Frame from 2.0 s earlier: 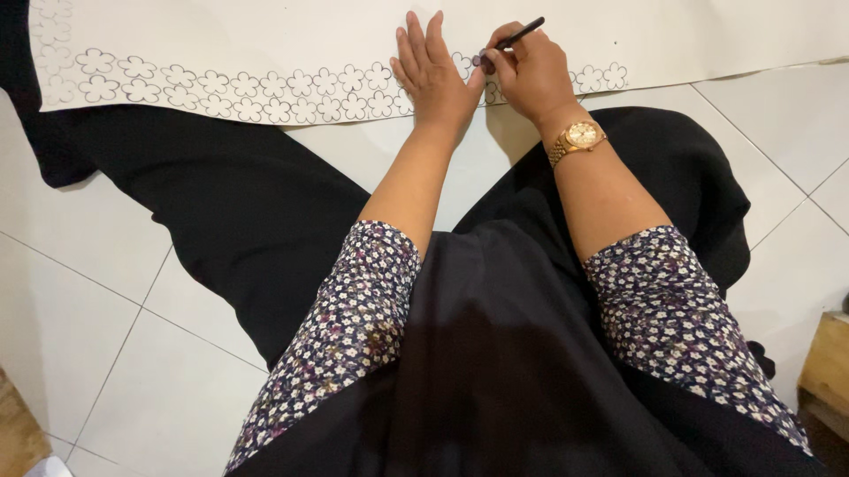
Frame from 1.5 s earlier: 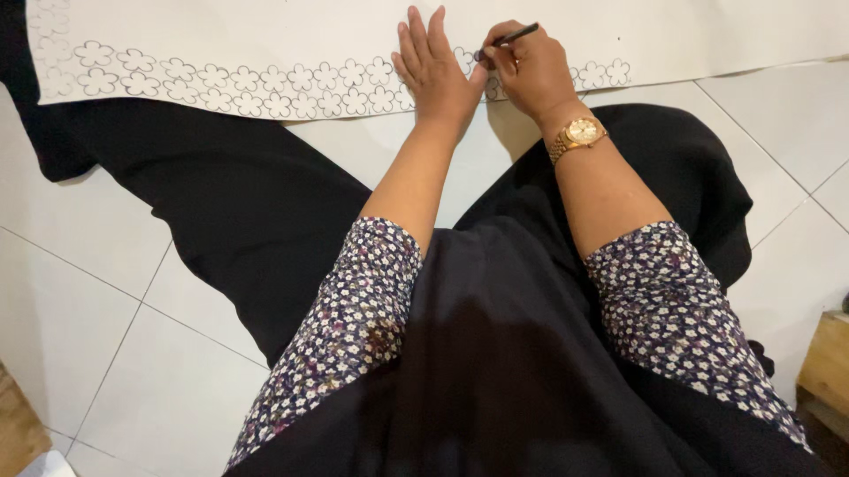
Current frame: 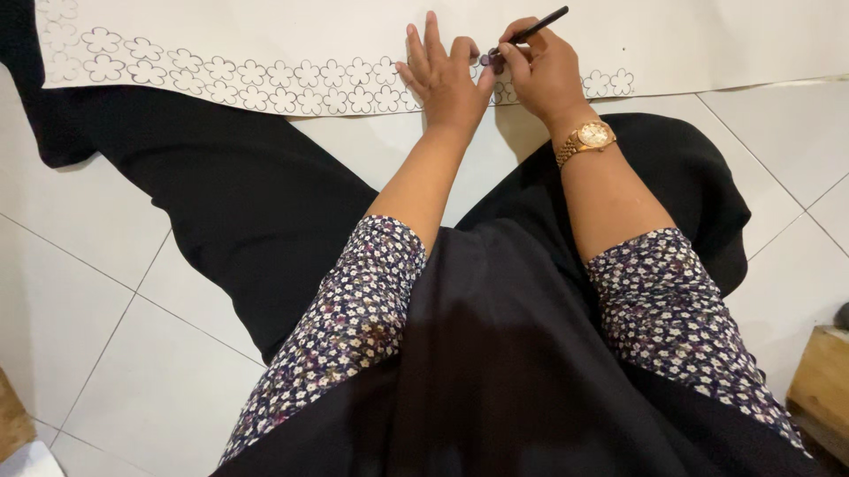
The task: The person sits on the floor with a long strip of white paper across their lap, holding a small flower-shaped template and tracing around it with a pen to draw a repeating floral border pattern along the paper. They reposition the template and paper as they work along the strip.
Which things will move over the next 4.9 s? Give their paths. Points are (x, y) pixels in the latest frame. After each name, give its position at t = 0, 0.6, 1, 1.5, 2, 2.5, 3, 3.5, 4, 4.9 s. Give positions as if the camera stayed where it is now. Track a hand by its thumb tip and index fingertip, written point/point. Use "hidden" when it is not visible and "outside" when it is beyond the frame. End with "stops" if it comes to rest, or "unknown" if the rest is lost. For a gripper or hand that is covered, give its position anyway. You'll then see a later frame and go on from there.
black pen: (531, 30) (530, 35) (537, 33) (539, 37) (545, 36) (543, 43) (545, 50) (546, 51) (537, 56) (536, 59)
left hand: (489, 74)/(473, 62) (494, 76)/(488, 74) (496, 77)/(493, 74) (496, 75)/(494, 74) (494, 79)/(501, 73) (496, 80)/(502, 76) (499, 82)/(503, 75) (503, 84)/(505, 75) (504, 84)/(506, 76) (490, 82)/(509, 74)
right hand: (505, 46)/(506, 39) (507, 48)/(508, 40) (512, 45)/(514, 39) (515, 53)/(518, 47) (523, 50)/(526, 44) (520, 59)/(524, 54) (521, 65)/(526, 59) (523, 73)/(526, 66) (518, 77)/(519, 73) (514, 77)/(516, 72)

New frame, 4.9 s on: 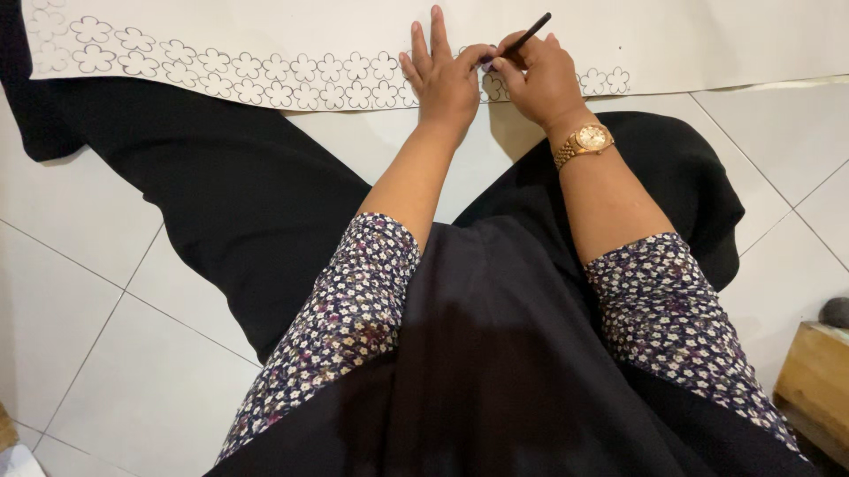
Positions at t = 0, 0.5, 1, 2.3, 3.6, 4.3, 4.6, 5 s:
black pen: (520, 41) (521, 40) (517, 45) (541, 53) (548, 57) (540, 61) (552, 57) (537, 65)
small purple flower template: (491, 61) (491, 61) (491, 61) (521, 63) stops
left hand: (474, 66)/(493, 58) (472, 64)/(492, 55) (466, 73)/(455, 34) (496, 104)/(506, 83) (500, 103)/(510, 78) (499, 102)/(509, 75) (494, 101)/(496, 65) (496, 101)/(508, 73)
right hand: (498, 60)/(500, 55) (499, 55)/(500, 47) (517, 58)/(517, 36) (525, 55)/(540, 44) (532, 60)/(547, 45) (530, 57)/(545, 44) (540, 50)/(552, 39) (525, 66)/(540, 43)

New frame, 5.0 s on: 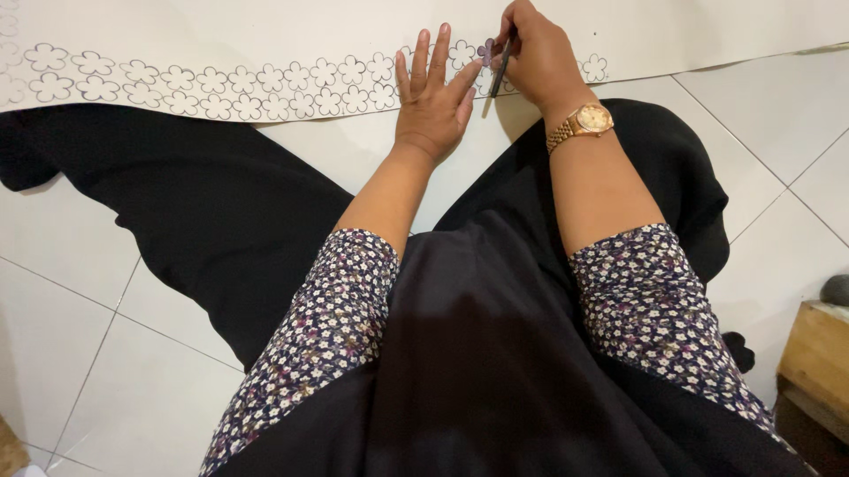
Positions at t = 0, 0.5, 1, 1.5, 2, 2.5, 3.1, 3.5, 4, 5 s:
black pen: (505, 53) (500, 55) (501, 51) (521, 29) outside (534, 6) (513, 14) (523, 11) (524, 6) (532, 3)
left hand: (470, 92)/(479, 63) (468, 92)/(478, 59) (467, 91)/(478, 55) (462, 93)/(467, 60) (462, 96)/(483, 54) (464, 87)/(476, 55) (462, 84)/(478, 42) (464, 85)/(482, 42) (471, 81)/(482, 40) (471, 81)/(488, 34)
right hand: (494, 56)/(506, 31) (488, 53)/(501, 33) (490, 39)/(506, 26) (517, 9)/(523, 9) outside outside/(605, 9) (504, 18)/(509, 14) (502, 23)/(506, 18) (499, 25)/(505, 19) (508, 18)/(514, 11)

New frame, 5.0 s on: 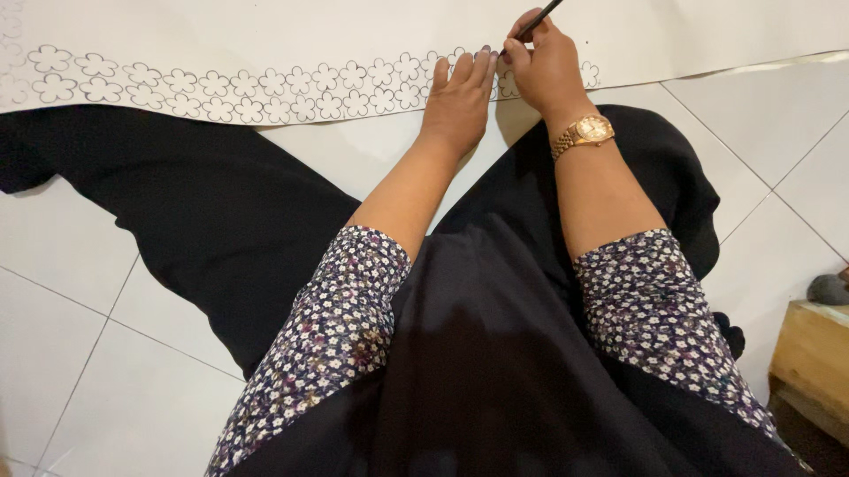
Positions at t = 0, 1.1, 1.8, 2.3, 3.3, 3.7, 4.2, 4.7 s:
left hand: (475, 96)/(490, 52) (478, 99)/(491, 58) (476, 104)/(492, 63) (476, 102)/(493, 59) (476, 100)/(490, 62) (475, 102)/(491, 63) (477, 63)/(484, 72) (472, 68)/(486, 72)
right hand: (510, 39)/(516, 32) (504, 42)/(510, 35) (504, 46)/(508, 38) (510, 43)/(515, 37) (504, 52)/(510, 46) (508, 51)/(514, 45) (508, 56)/(515, 49) (506, 61)/(510, 55)

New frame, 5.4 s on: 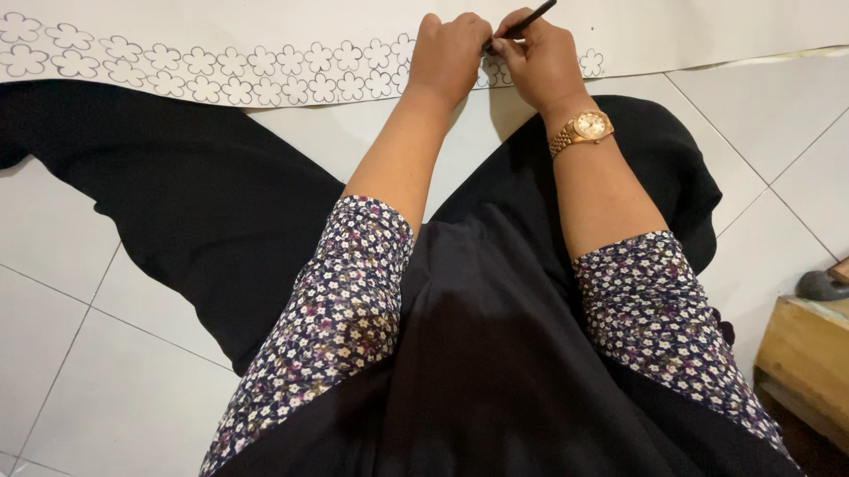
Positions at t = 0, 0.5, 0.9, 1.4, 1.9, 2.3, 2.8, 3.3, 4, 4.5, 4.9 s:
left hand: (467, 44)/(482, 45) (471, 46)/(481, 51) (485, 46)/(483, 53) (480, 90)/(484, 57) (487, 105)/(489, 67) (486, 109)/(489, 66) (482, 115)/(482, 71) (483, 112)/(487, 71) (485, 107)/(484, 80) (491, 104)/(488, 75) (487, 110)/(484, 71)
right hand: (499, 41)/(501, 34) (501, 43)/(509, 37) (514, 26)/(517, 22) (504, 29)/(510, 21) (502, 27)/(509, 21) (502, 25)/(509, 20) (500, 26)/(506, 20) (498, 23)/(501, 19) (497, 30)/(500, 28) stops

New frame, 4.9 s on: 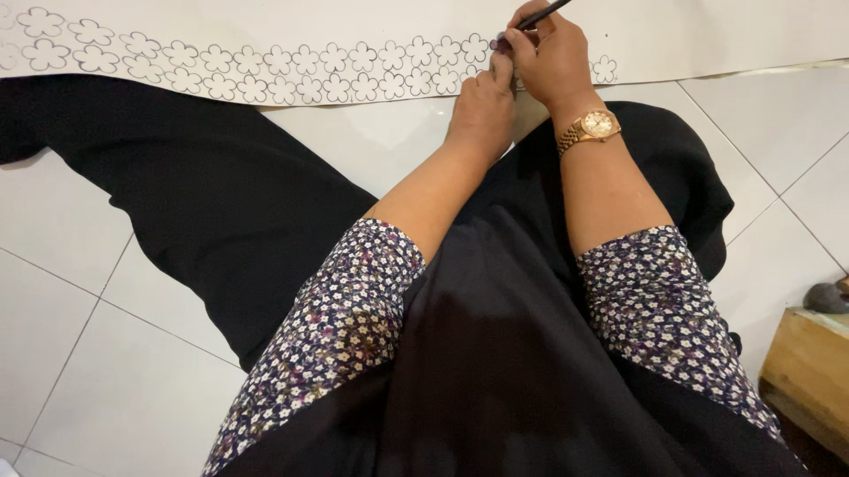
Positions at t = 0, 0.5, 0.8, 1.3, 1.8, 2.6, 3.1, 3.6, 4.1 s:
left hand: (497, 110)/(495, 71) (493, 114)/(495, 72) (500, 108)/(496, 62) (497, 109)/(494, 79) (499, 110)/(494, 82) (499, 108)/(498, 70) (496, 110)/(495, 76) (493, 115)/(490, 79) (495, 116)/(490, 89)

